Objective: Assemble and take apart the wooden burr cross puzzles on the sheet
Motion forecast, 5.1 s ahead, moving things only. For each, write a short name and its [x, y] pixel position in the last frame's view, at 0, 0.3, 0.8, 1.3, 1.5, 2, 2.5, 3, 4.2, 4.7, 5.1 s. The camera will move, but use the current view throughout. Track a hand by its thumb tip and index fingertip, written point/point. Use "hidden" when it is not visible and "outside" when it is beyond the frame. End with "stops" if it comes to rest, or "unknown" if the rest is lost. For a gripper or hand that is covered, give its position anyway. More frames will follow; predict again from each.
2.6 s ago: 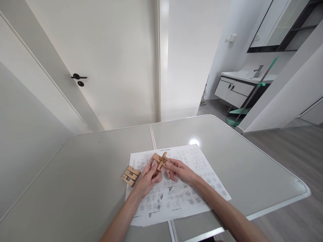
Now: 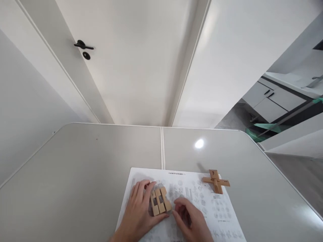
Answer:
light wooden notched puzzle block: [154, 203] [154, 204] [151, 204] [149, 201] [150, 197] [152, 200] [152, 199] [160, 196] [157, 204] [156, 206] [151, 198]
light wooden notched puzzle block: [166, 199] [166, 201] [179, 217] [171, 208] [167, 206] [149, 220] [173, 204] [170, 198] [163, 194] [162, 195] [155, 187]
left hand: [165, 214]/[157, 185] [167, 219]/[159, 190] [159, 218]/[156, 186] [157, 211]/[155, 180] [157, 208]/[154, 180] [158, 210]/[158, 186] [152, 193]/[157, 194] [160, 198]/[162, 196] [161, 203]/[162, 211] [159, 200]/[157, 212] [152, 193]/[148, 202]
right hand: [172, 213]/[172, 208] [167, 215]/[166, 207] [184, 220]/[182, 224] [178, 213]/[175, 213] [177, 208]/[170, 210] [156, 221]/[154, 223] [185, 202]/[180, 212] [170, 200]/[168, 193] [169, 209]/[164, 204] [168, 211]/[162, 211] [161, 209]/[165, 197]

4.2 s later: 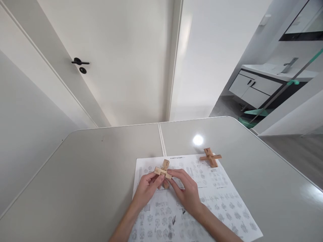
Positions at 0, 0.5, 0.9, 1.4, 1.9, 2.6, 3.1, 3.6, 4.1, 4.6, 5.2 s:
light wooden notched puzzle block: [161, 172] [160, 173] [156, 170] [159, 174] [160, 175] [165, 179] [166, 182] [166, 178] [166, 184] [167, 180] [195, 156]
light wooden notched puzzle block: [166, 184] [166, 184] [166, 184] [175, 166] [172, 169] [169, 175] [168, 174] [170, 175] [169, 177] [169, 177] [198, 156]
light wooden notched puzzle block: [165, 167] [164, 168] [158, 165] [155, 167] [158, 166] [164, 171] [164, 174] [164, 175] [164, 180] [166, 181] [194, 158]
left hand: [164, 174]/[167, 183] [163, 173]/[163, 184] [156, 170]/[155, 180] [154, 167]/[157, 167] [155, 167]/[158, 164] [159, 171]/[163, 167] [171, 188]/[167, 168] [171, 187]/[167, 168] [173, 191]/[168, 171] [172, 187]/[165, 165] [167, 180]/[164, 165]
right hand: [172, 179]/[167, 175] [171, 180]/[166, 179] [166, 184]/[168, 173] [178, 169]/[173, 167] [174, 174]/[171, 171] [171, 177]/[168, 176] [172, 176]/[168, 174] [168, 183]/[164, 175] [172, 178]/[169, 177] [173, 171]/[172, 180] [195, 157]/[194, 160]

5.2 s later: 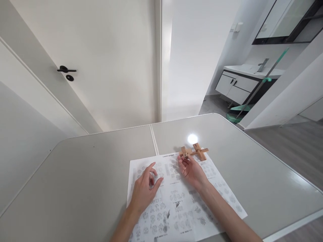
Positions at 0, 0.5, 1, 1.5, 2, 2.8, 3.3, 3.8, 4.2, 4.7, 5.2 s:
left hand: [160, 178]/[156, 165] [144, 172]/[145, 168] [133, 170]/[132, 161] stops
right hand: [186, 154]/[185, 157] [196, 199]/[196, 207] [200, 201]/[199, 209] [201, 201]/[200, 208] stops

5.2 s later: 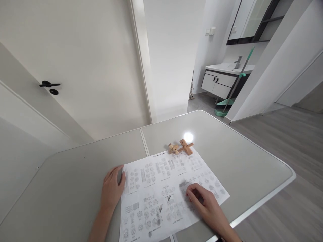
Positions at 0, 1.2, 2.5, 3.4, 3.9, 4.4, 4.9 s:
darker wooden puzzle piece with side notch: [186, 147] [186, 147] [185, 146] [154, 165] [150, 172] [152, 174] [153, 182]
darker wooden puzzle piece with center slot: [184, 143] [184, 143] [184, 143] [156, 174] [152, 180] [153, 182] [155, 185]
darker wooden puzzle piece with side notch: [190, 145] [190, 145] [189, 145] [159, 165] [154, 172] [156, 173] [157, 179]
left hand: [124, 174]/[124, 167] [124, 174]/[125, 167] [123, 173]/[121, 166] [155, 185]/[148, 161] [152, 185]/[146, 167] [154, 189]/[147, 168] [160, 195]/[150, 169]
right hand: [189, 190]/[189, 198] [188, 192]/[189, 198] [188, 158]/[192, 161] [161, 164]/[163, 171] [156, 172]/[155, 172] [159, 173]/[158, 174] [160, 179]/[161, 183]

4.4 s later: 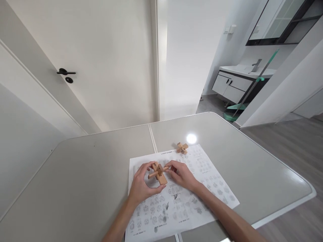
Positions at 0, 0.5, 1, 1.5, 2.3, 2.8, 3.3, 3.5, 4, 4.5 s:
darker wooden puzzle piece with side notch: [160, 169] [161, 177] [161, 178] [157, 177] [158, 176] [157, 171] [156, 172] [156, 172] [139, 162] [139, 165]
darker wooden puzzle piece with center slot: [161, 177] [162, 181] [162, 183] [160, 179] [160, 175] [158, 177] [157, 174] [158, 174] [156, 171] [159, 164]
darker wooden puzzle piece with side notch: [165, 169] [165, 174] [166, 177] [162, 175] [163, 173] [161, 171] [162, 170] [161, 171] [160, 170] [162, 164]
left hand: [161, 185]/[155, 163] [168, 191]/[159, 164] [169, 194]/[161, 164] [168, 191]/[159, 163] [168, 192]/[156, 158] [161, 183]/[155, 160] [158, 182]/[154, 161] [157, 181]/[153, 161] [145, 166]/[135, 154] [143, 171]/[137, 155]
right hand: [167, 170]/[166, 171] [168, 176]/[169, 180] [164, 178]/[163, 177] [166, 169]/[166, 173] [166, 169]/[166, 172] [165, 171]/[165, 173] [166, 170]/[166, 172] [166, 170]/[165, 172] [166, 168]/[166, 171] [170, 162]/[170, 165]

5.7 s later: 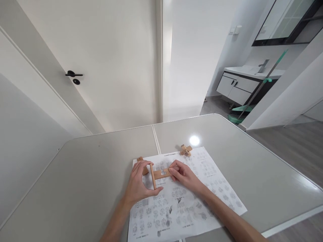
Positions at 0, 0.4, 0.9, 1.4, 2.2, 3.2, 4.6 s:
darker wooden puzzle piece with center slot: [153, 176] [141, 169] [137, 169] [136, 168] [138, 172] [134, 171] [134, 171]
darker wooden puzzle piece with side notch: [163, 173] [165, 165] [164, 162] [150, 161] [147, 165] stops
light wooden notched puzzle block: [186, 151] [186, 151] [186, 151] [186, 151] [186, 151] [177, 157] [169, 183]
light wooden notched puzzle block: [189, 149] [189, 149] [189, 149] [189, 149] [189, 149] [180, 157] [173, 179]
light wooden notched puzzle block: [186, 153] [186, 153] [186, 153] [186, 153] [186, 153] [177, 155] [167, 178]
left hand: [159, 186]/[152, 165] [148, 175]/[141, 160] [145, 174]/[136, 160] [145, 174]/[136, 159] [148, 174]/[144, 157] [162, 176]/[160, 165] [176, 193]/[169, 169]
right hand: [171, 168]/[173, 174] [174, 162]/[175, 167] [170, 162]/[172, 165] [156, 162]/[158, 165] [172, 162]/[168, 163] [182, 158]/[181, 157] [169, 186]/[175, 182]

